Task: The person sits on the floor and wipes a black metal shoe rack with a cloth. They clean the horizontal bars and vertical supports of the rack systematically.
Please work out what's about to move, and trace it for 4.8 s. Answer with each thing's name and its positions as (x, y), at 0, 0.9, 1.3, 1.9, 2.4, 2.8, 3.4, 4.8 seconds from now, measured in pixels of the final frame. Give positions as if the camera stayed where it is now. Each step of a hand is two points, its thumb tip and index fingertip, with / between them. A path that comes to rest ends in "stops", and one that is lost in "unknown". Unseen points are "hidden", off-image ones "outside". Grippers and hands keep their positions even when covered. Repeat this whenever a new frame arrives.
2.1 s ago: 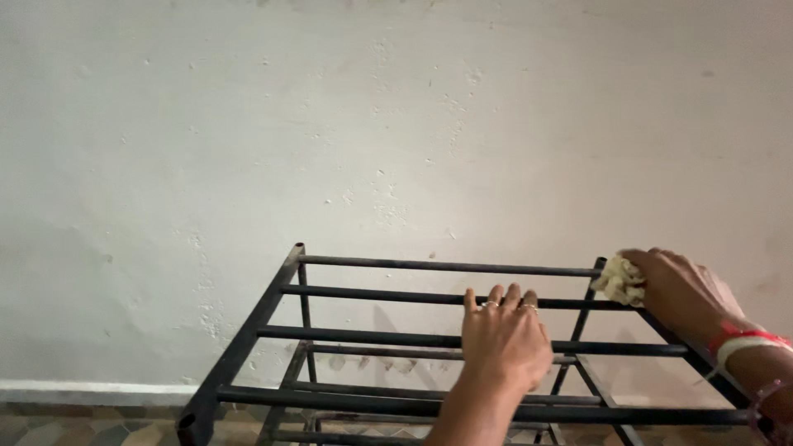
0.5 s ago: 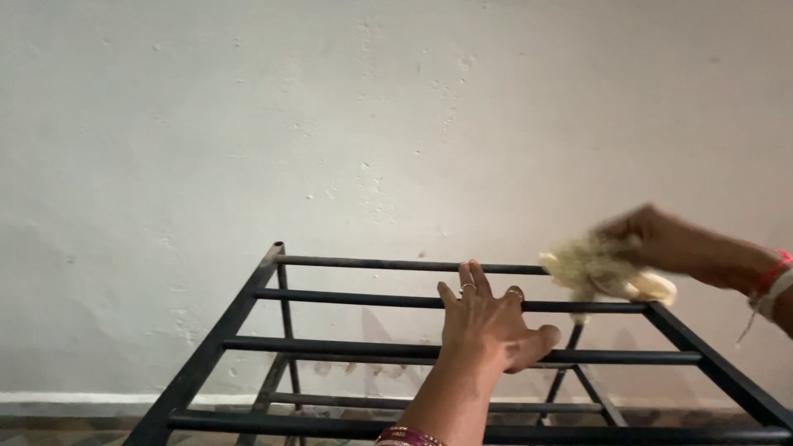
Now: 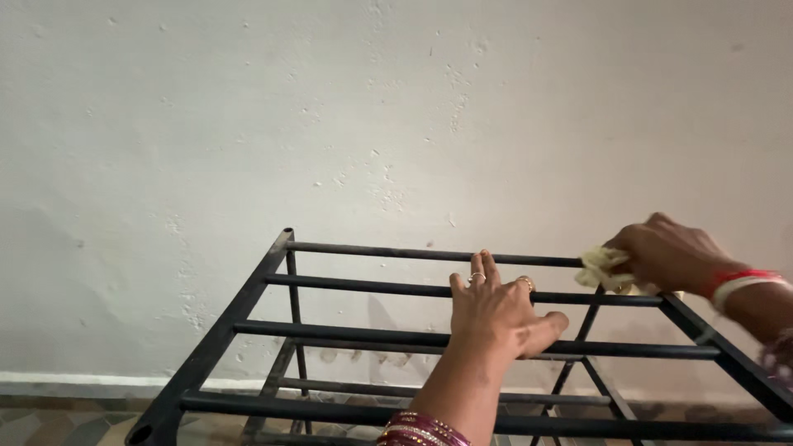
pale yellow cloth: (607, 269) (607, 263) (519, 247) (629, 282) (611, 270) (543, 251) (535, 269) (567, 253)
left hand: (563, 318)/(523, 284) (555, 315)/(518, 278) (560, 322)/(531, 282) (565, 323)/(530, 290) (560, 324)/(527, 288) (557, 315)/(520, 292) (271, 303)/(262, 262) (281, 285)/(284, 246)
right hand: (609, 265)/(614, 271) (600, 258)/(601, 256) (527, 251)/(518, 222) (658, 279)/(653, 283) (613, 264)/(618, 264) (555, 260)/(563, 251) (547, 267)/(551, 269) (553, 245)/(565, 240)

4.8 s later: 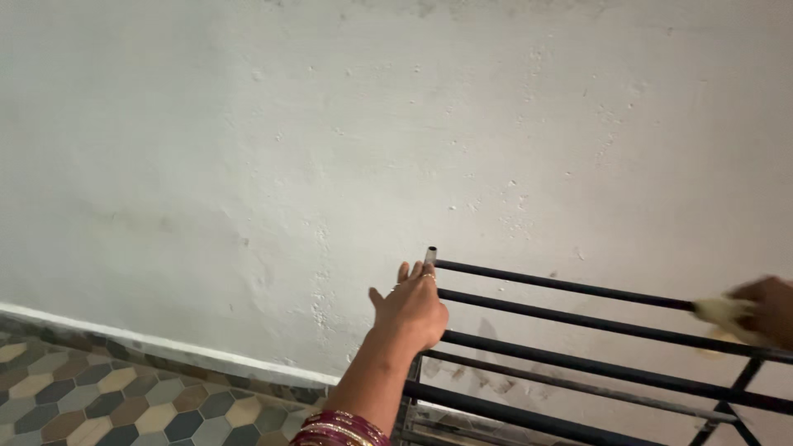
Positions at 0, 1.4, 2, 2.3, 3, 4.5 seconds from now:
pale yellow cloth: (724, 317) (666, 323) (419, 273) (426, 265) (425, 260) (426, 253)
left hand: (424, 303)/(424, 265) (418, 307)/(419, 270) (422, 320)/(402, 288) (429, 325)/(406, 287) (436, 317)/(416, 291) (434, 323)/(425, 289)
right hand: (707, 306)/(720, 302) (681, 310)/(685, 304) (430, 263)/(424, 256) (424, 256)/(421, 249) (432, 245)/(425, 238) (448, 240)/(433, 234)

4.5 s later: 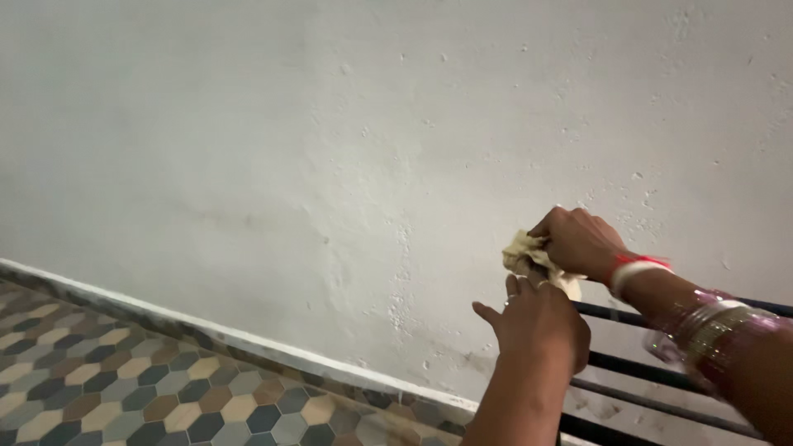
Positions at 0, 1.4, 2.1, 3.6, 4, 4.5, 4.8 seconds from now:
pale yellow cloth: (530, 258) (583, 260) (558, 301) (539, 445) outside outside outside
left hand: (559, 339)/(539, 299) (528, 293)/(523, 285) (511, 292)/(530, 311) outside/(539, 421) outside/(515, 402) outside/(502, 419) outside
right hand: (559, 244)/(537, 237) (602, 259)/(599, 222) (616, 340)/(567, 301) outside/(526, 415) outside outside outside

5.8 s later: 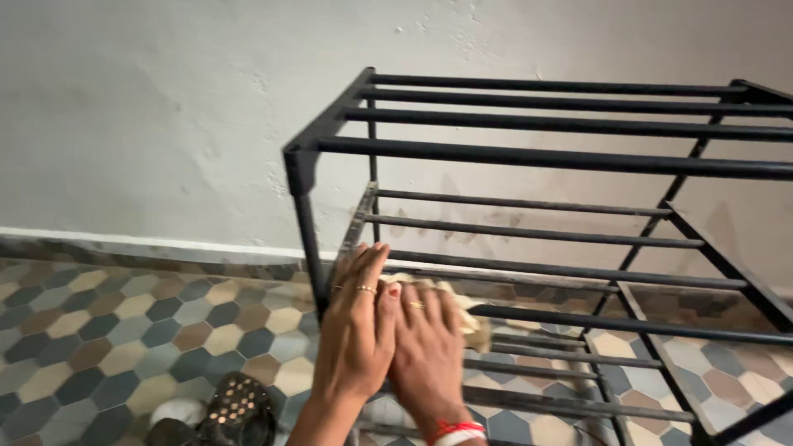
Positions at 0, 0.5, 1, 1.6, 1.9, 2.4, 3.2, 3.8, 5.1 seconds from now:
pale yellow cloth: (446, 306) (633, 319) (696, 316) (452, 297) (642, 319) (781, 294) outside outside (714, 291)
left hand: (391, 284)/(387, 249) (415, 300)/(415, 290) (410, 295)/(404, 276) (409, 285)/(383, 240) (423, 294)/(399, 279) (643, 339)/(650, 315) (689, 339)/(699, 321) (703, 325)/(688, 331) (660, 328)/(648, 343)
right hand: (389, 326)/(393, 285) (610, 342)/(613, 307) (650, 333)/(651, 304) (398, 336)/(402, 289) (610, 355)/(594, 301) (769, 331)/(755, 298) (736, 360)/(754, 350) (791, 356)/(790, 313) (734, 312)/(708, 284)

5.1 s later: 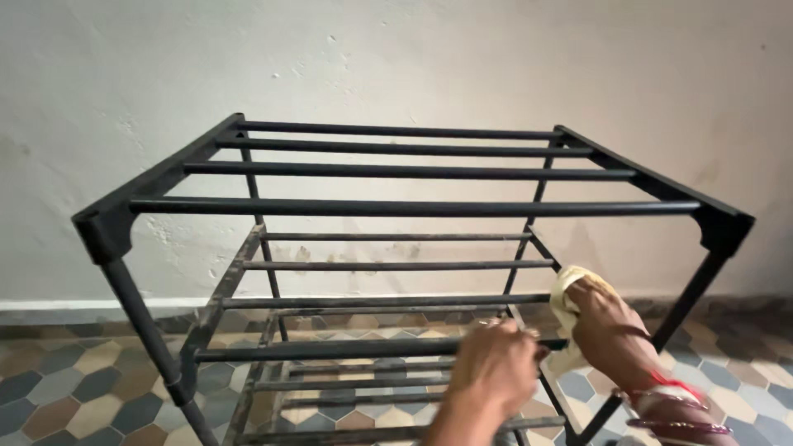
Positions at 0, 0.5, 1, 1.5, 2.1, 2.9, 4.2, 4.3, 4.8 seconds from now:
pale yellow cloth: (574, 301) (554, 304) (388, 318) (313, 301) (486, 329) (372, 311) (228, 279) (216, 288) (254, 295)
left hand: (526, 342)/(519, 357) (318, 313)/(279, 280) (314, 312)/(266, 262) (327, 325)/(271, 270) (329, 321)/(287, 285) (321, 331)/(314, 298) (254, 324)/(250, 292) (251, 311)/(220, 284) (255, 332)/(207, 292)
right hand: (588, 318)/(570, 295) (573, 313)/(552, 285) (363, 299)/(347, 292) (296, 296)/(297, 285) (502, 309)/(482, 296) (389, 307)/(383, 289) (233, 274)/(234, 272) (227, 309)/(217, 294) (261, 281)/(252, 264)

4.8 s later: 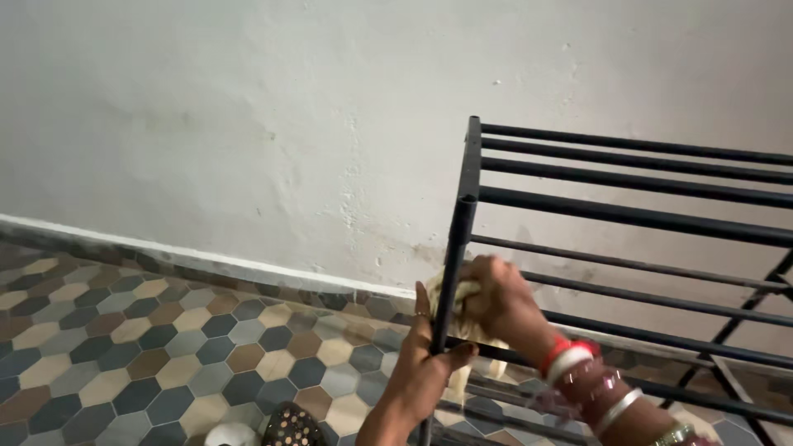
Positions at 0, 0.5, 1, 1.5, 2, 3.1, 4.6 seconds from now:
pale yellow cloth: (461, 307) (438, 271) (552, 339) (489, 302) (640, 331) (734, 352) outside
left hand: (470, 347)/(415, 294) (477, 347)/(468, 303) (466, 348)/(463, 294) (447, 306)/(454, 299) (451, 314)/(449, 287) (406, 291)/(396, 272) outside/(729, 322)
right hand: (470, 295)/(461, 275) (441, 275)/(428, 266) (566, 334)/(548, 313) (461, 305)/(460, 299) (658, 362)/(639, 336) (746, 385)/(738, 350) (792, 294)/(790, 290)

